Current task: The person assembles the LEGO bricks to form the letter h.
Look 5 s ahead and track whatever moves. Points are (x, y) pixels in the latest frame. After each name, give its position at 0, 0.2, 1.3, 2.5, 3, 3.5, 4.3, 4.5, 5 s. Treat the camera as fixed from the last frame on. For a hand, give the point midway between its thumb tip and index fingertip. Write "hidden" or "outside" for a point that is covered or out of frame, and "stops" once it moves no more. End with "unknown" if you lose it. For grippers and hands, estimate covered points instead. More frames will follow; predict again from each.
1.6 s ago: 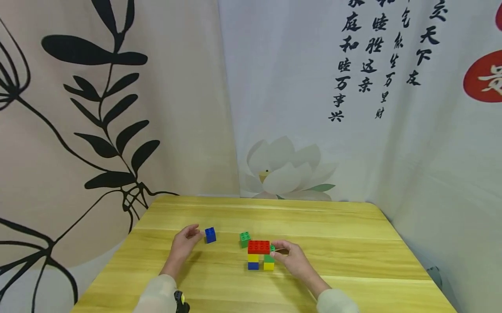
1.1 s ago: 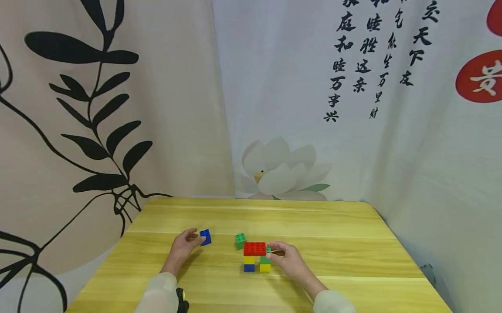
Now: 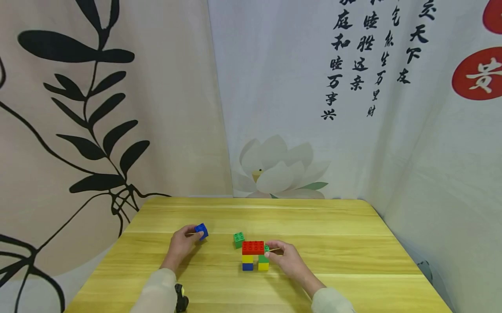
blue square LEGO brick: (202, 231) (204, 227) (242, 230) (246, 240) stops
left hand: (195, 228) (198, 223) (237, 226) (243, 237) (242, 238) (243, 237) (226, 229) (226, 233) (233, 238)

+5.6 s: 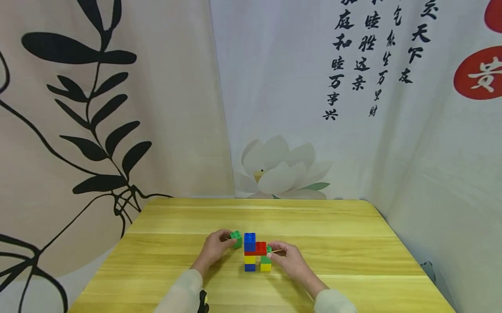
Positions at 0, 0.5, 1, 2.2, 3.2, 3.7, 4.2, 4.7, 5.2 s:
green square LEGO brick: (236, 239) (231, 226) (245, 224) (250, 232) (250, 233) (250, 232) (250, 226) (250, 220) (250, 221)
left hand: (231, 237) (225, 222) (238, 221) (245, 229) (243, 230) (242, 236) (242, 232) (242, 233) (243, 237)

